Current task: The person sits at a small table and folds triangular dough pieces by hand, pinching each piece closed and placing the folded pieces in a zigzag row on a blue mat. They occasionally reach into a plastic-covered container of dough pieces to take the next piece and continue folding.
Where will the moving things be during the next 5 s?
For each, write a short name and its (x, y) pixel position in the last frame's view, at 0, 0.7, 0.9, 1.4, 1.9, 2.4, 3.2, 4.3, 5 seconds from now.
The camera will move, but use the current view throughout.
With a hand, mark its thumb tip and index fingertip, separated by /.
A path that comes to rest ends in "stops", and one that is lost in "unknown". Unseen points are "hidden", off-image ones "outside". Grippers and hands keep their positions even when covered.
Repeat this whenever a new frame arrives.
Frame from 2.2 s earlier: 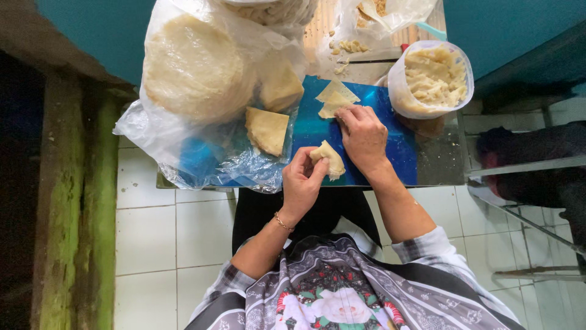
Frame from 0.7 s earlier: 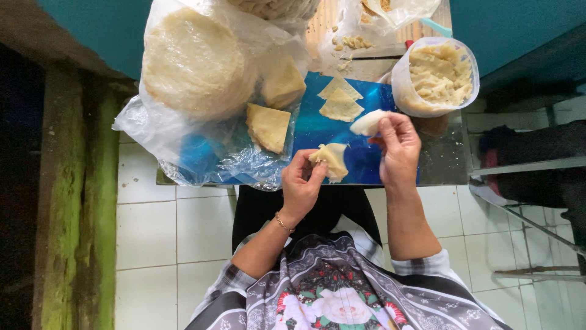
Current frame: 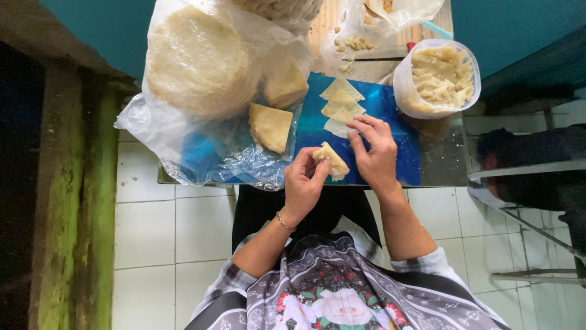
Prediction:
small stack of triangular dough wrappers: (332, 160) (333, 167) (327, 168) (329, 167) (333, 165) (329, 170) (320, 169) (330, 164) (335, 168)
triangular dough wrapper: hidden (350, 152) (383, 132) (336, 142) (344, 142) stops
triangular dough wrapper: hidden hidden hidden hidden hidden (359, 156) (345, 149) (337, 157) (337, 157)
left hand: (327, 160)/(326, 153) (325, 162)/(326, 156) (319, 164)/(320, 159) (322, 164)/(322, 159) (330, 168)/(330, 156) (323, 166)/(322, 160) (315, 168)/(312, 161) (327, 173)/(329, 160) (328, 168)/(328, 161)
right hand: (347, 135)/(348, 126) (368, 149)/(363, 146) (391, 131)/(389, 126) (342, 153)/(342, 145) (343, 165)/(344, 158) (368, 153)/(366, 149) (341, 161)/(340, 153) (340, 173)/(344, 164) (348, 169)/(346, 165)

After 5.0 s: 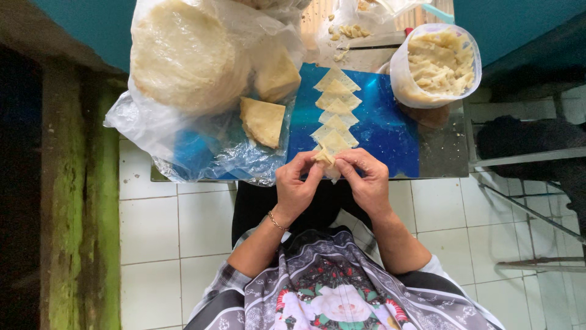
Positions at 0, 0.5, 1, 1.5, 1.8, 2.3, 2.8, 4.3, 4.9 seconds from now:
small stack of triangular dough wrappers: (327, 162) (295, 180) (311, 185) (319, 177) (266, 124) (265, 118) (258, 117) stops
triangular dough wrapper: hidden (342, 156) (329, 170) (333, 173) stops
left hand: (320, 162)/(320, 155) (287, 179)/(288, 172) (302, 186)/(304, 179) (301, 181)/(304, 173) (248, 129)/(242, 114) (242, 114)/(244, 103) (292, 155)/(295, 143) (322, 176)/(323, 167) (322, 177)/(323, 165)
right hand: (341, 163)/(339, 159) (359, 156)/(359, 152) (340, 165)/(340, 158) (327, 170)/(326, 161) (270, 113)/(272, 103) (288, 115)/(290, 109) (432, 103)/(445, 87) (354, 139)/(330, 123) (350, 147)/(322, 135)

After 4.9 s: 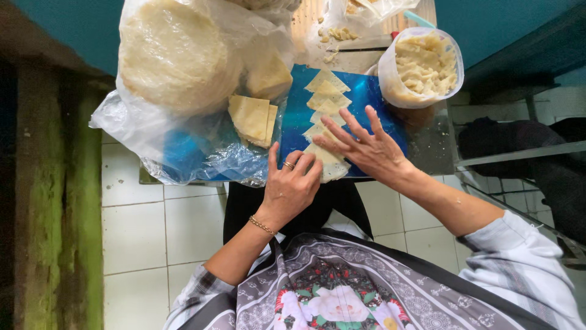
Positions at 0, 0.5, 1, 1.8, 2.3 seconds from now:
left hand: (316, 175)/(318, 163) (322, 169)/(317, 164) (321, 136)/(323, 126) (323, 109)/(324, 97) (322, 99)/(318, 91)
right hand: (343, 145)/(315, 134) (354, 112)/(320, 103) (357, 111)/(322, 103) (347, 88)/(324, 66) (401, 85)/(408, 61)

